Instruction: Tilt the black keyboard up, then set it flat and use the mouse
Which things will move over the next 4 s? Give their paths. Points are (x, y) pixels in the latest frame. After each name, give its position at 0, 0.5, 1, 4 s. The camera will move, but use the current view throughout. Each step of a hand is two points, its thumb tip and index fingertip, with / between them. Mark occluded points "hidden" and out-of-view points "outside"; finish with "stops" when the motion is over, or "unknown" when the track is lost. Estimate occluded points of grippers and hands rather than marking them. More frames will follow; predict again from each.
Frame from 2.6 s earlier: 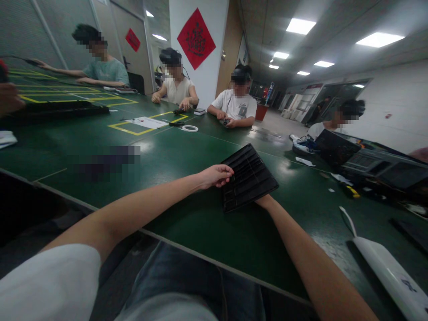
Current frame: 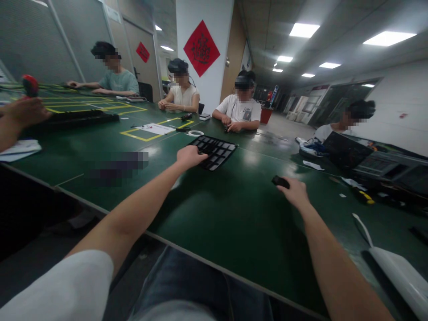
black keyboard: (211, 152) (229, 164) (250, 178) (255, 181)
black computer mouse: (281, 183) (291, 188) hidden hidden
right hand: (278, 185)/(279, 179) (289, 190)/(292, 185) (248, 183)/(245, 176) (251, 188)/(244, 175)

